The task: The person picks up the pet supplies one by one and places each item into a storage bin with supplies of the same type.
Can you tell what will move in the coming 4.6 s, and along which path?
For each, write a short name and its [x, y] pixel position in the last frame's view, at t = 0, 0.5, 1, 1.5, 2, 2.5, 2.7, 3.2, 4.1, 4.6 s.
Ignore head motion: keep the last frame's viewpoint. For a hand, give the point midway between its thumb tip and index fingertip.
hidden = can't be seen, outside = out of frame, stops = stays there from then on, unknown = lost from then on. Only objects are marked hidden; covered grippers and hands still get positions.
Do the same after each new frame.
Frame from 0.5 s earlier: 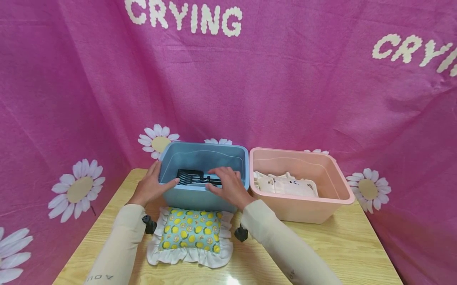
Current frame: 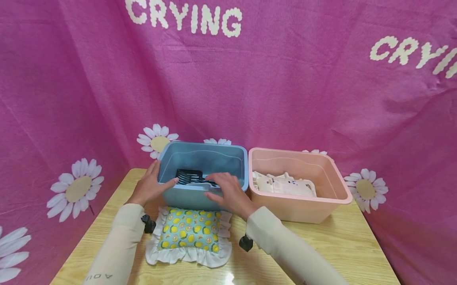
right hand: [208, 185] [204, 196] [197, 210] [193, 217] [192, 220] [190, 224] [190, 224] [190, 227] stops

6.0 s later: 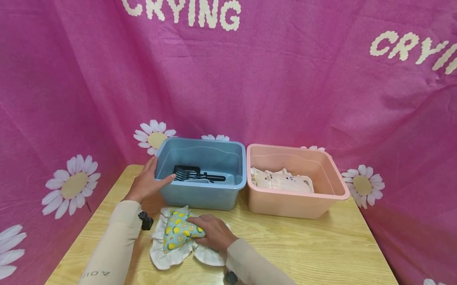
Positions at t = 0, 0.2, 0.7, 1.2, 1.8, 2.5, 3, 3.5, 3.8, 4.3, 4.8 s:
lemon-print pillow with white ruffles: [187, 232] [186, 232] [189, 234] [193, 237] [198, 237] [209, 228] [225, 217] [244, 202] [257, 193] [271, 181] [281, 173]
right hand: [194, 226] [195, 226] [196, 227] [200, 228] [207, 227] [219, 217] [235, 207] [255, 194] [267, 186] [281, 178] [290, 172]

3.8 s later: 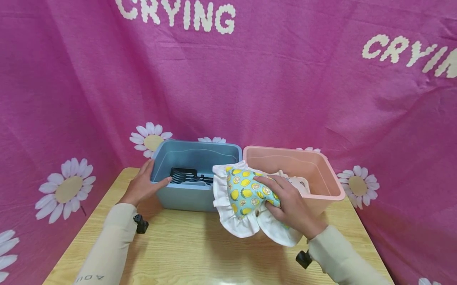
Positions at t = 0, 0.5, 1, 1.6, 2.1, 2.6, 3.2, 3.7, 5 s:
lemon-print pillow with white ruffles: [253, 195] [267, 182] [277, 174] [286, 165] [288, 162] [289, 162] [283, 170] [280, 174] [279, 175]
right hand: [263, 188] [276, 179] [285, 173] [292, 164] [292, 157] [290, 159] [283, 170] [280, 174] [285, 170]

